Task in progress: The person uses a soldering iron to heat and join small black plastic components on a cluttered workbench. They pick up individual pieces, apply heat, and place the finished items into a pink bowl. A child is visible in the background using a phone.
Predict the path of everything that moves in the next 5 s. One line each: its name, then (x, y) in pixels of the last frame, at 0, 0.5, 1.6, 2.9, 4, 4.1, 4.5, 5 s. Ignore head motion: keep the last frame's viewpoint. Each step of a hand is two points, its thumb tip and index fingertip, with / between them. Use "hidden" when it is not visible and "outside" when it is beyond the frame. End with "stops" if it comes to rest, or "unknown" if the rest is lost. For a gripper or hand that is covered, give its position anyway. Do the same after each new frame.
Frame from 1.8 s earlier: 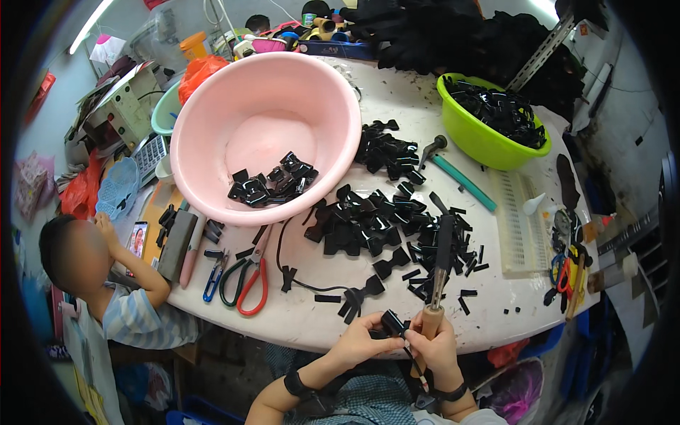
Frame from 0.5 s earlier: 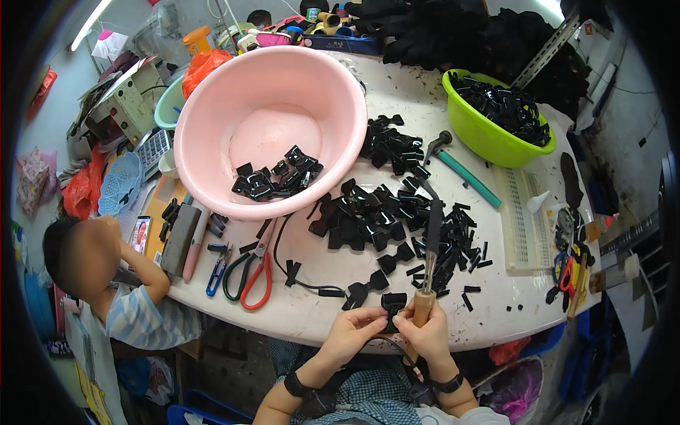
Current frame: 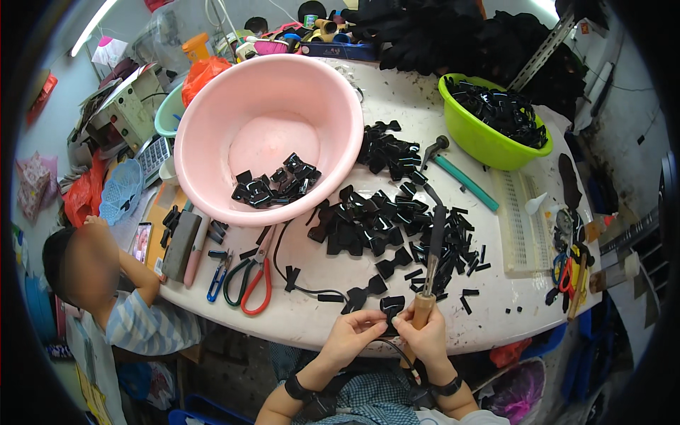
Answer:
soldering iron with wooden handle: (430, 274) (429, 273) (420, 332) (442, 303) (426, 276) stops
glossy black plastic bow: (391, 316) (390, 316) (354, 298) (344, 288) (402, 307) stops
left hand: (383, 325)/(386, 316) (385, 326)/(385, 319) (353, 303)/(355, 295) (347, 290)/(351, 285) outside outside outside outside
right hand: (396, 320)/(411, 311) (395, 320)/(408, 312) (425, 364)/(439, 354) (426, 342)/(436, 336) (406, 316)/(412, 308) stops

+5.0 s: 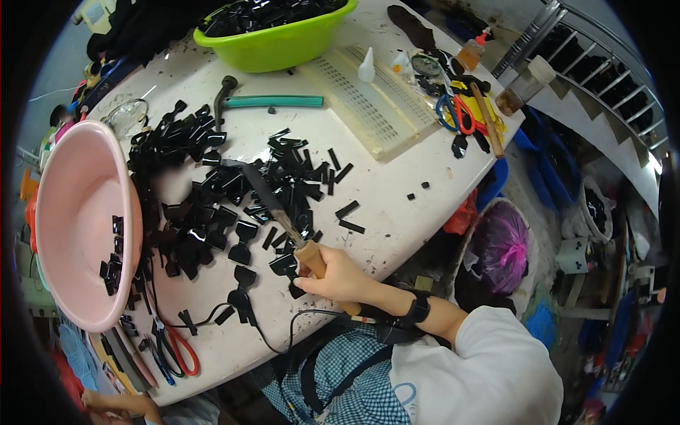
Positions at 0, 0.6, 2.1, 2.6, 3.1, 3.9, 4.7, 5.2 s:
soldering iron with wooden handle: (289, 228) (290, 225) (301, 222) (302, 219) (278, 230) (261, 261) (272, 247) (295, 230)
glossy black plastic bow: (288, 273) (290, 272) (299, 268) (304, 270) (280, 284) (267, 289) (276, 304) (263, 303)
small black plastic strip: (224, 314) (224, 314) (224, 314) (224, 314) hidden hidden hidden (284, 302)
right hand: (299, 282)/(304, 267) (301, 281)/(305, 268) (305, 276)/(312, 265) (309, 278)/(318, 265) (290, 291)/(295, 275) (278, 314)/(278, 291) (287, 304)/(290, 289) (307, 290)/(307, 275)

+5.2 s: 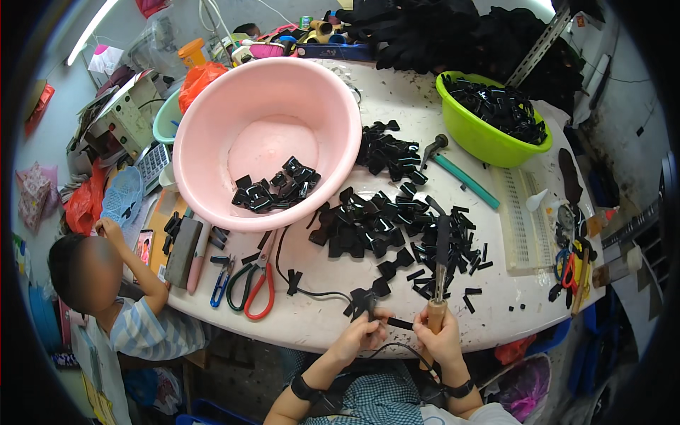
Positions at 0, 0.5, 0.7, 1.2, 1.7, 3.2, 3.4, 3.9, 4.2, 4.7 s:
glossy black plastic bow: (374, 313) (394, 321) (395, 321) (383, 318) (386, 319) (399, 322) (398, 324) (400, 326) (410, 322) (422, 315)
left hand: (380, 318)/(392, 313) (393, 330)/(394, 309) (397, 329)/(395, 308) (389, 326)/(382, 306) (387, 330)/(385, 308) (395, 327)/(397, 316) (392, 323)/(395, 318) (393, 325)/(396, 324) (397, 323)/(400, 323) (406, 321)/(406, 315)

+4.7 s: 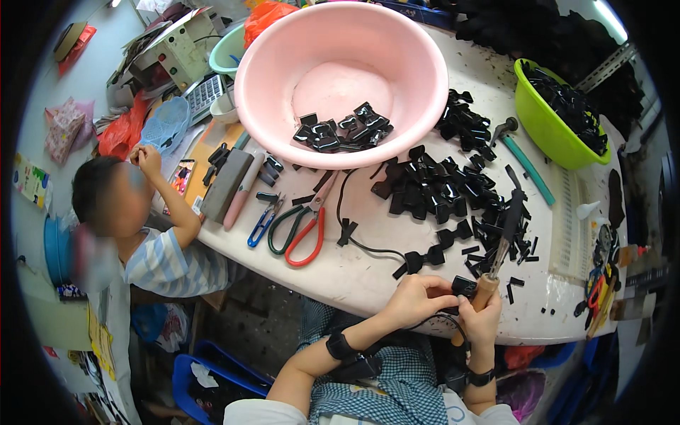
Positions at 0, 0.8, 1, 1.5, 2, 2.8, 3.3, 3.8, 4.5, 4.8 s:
soldering iron with wooden handle: (498, 258) (497, 263) (489, 264) (487, 260) (471, 303) (463, 322) (505, 289) (501, 288) (510, 286) (509, 280)
glossy black plastic bow: (460, 294) (452, 309) (445, 314) (436, 304) (415, 288) (410, 276) (344, 172) (326, 139) hidden hidden
small black plastic strip: hidden hidden hidden (444, 303) (424, 288) (421, 275) hidden hidden hidden hidden
left hand: (454, 296)/(454, 290) (450, 311)/(456, 303) (446, 317)/(451, 311) (441, 311)/(446, 302) (422, 291)/(427, 276) (418, 279)/(422, 266) (356, 171)/(357, 173) (298, 391)/(292, 386) (324, 370)/(322, 374) (328, 376)/(327, 380)
right hand: (460, 297)/(474, 290) (460, 309)/(471, 296) (455, 316)/(466, 299) (449, 307)/(462, 295) (459, 339)/(470, 330) (460, 353)/(475, 342) (489, 321)/(496, 319) (488, 320)/(493, 318) (493, 316)/(498, 315) (494, 310)/(500, 310)

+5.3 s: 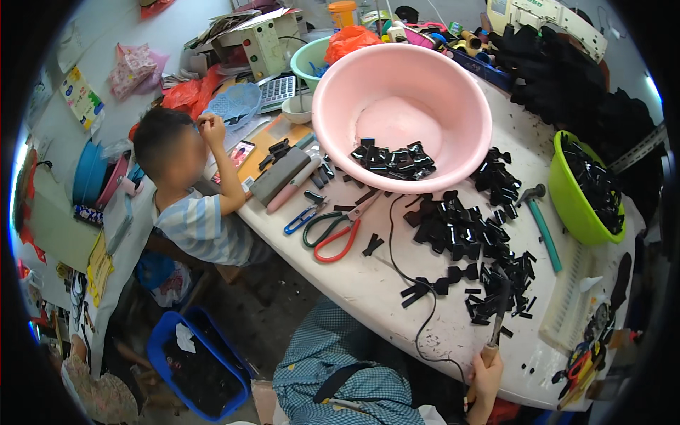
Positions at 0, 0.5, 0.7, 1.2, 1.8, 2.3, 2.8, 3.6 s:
soldering iron with wooden handle: (496, 329) (503, 326) (503, 326) (503, 325) (498, 325) (484, 300) (483, 300) (515, 285)
black plastic bow piece: (431, 286) (431, 286) (431, 286) (431, 286) (431, 286) (431, 286) (431, 287) (453, 269)
left hand: (309, 382)/(307, 385) (299, 387)/(296, 390) (298, 377)/(295, 381) (315, 358)/(310, 361) (313, 358)/(306, 361) (348, 353)/(348, 350) (426, 298)/(423, 282) (453, 271)/(450, 263)
right hand: (476, 355)/(481, 355) (479, 350)/(482, 352) (479, 348)/(482, 350) (480, 349)/(482, 352) (476, 350)/(477, 353) (479, 327)/(491, 321) (480, 327)/(490, 321) (478, 317)/(485, 311)

